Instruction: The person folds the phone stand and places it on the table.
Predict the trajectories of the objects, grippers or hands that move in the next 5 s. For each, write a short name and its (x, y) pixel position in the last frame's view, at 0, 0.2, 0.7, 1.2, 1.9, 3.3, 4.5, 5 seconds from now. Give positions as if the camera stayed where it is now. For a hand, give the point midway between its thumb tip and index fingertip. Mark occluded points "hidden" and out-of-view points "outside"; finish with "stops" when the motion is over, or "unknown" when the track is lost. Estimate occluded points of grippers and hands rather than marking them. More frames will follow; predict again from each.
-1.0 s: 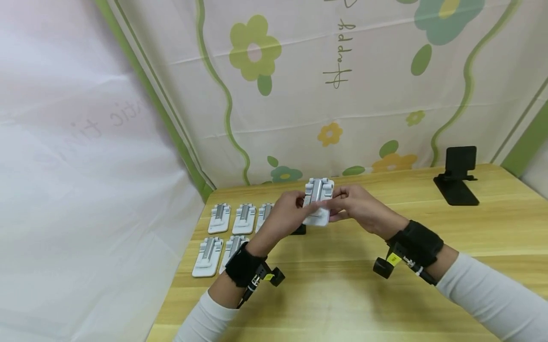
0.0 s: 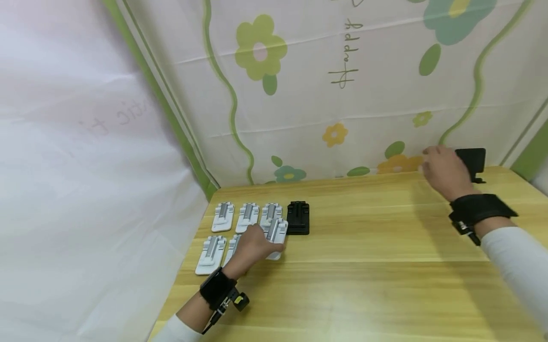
white phone stand: (276, 237) (270, 242) (269, 248) (270, 252) (268, 253) (279, 257) stops
black phone stand: (468, 174) (468, 174) (459, 182) (460, 184) (455, 185) (337, 204) (346, 206) (338, 208)
left hand: (275, 249) (270, 254) (270, 261) (271, 265) (272, 266) (328, 226) (335, 225) (326, 223)
right hand: (426, 159) (449, 154) (466, 153) (471, 157) (466, 160) (335, 174) (342, 174) (340, 181)

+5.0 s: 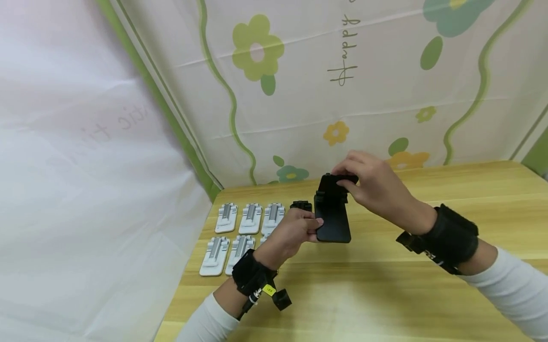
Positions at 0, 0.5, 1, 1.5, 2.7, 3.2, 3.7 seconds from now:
black phone stand: (333, 208) (317, 200) (318, 203) (321, 206) (320, 221) (306, 246) (301, 252)
left hand: (325, 223) (313, 206) (311, 207) (312, 210) (311, 223) (295, 248) (289, 254)
right hand: (337, 181) (320, 216) (322, 196) (329, 198) (330, 215) (319, 247) (311, 253)

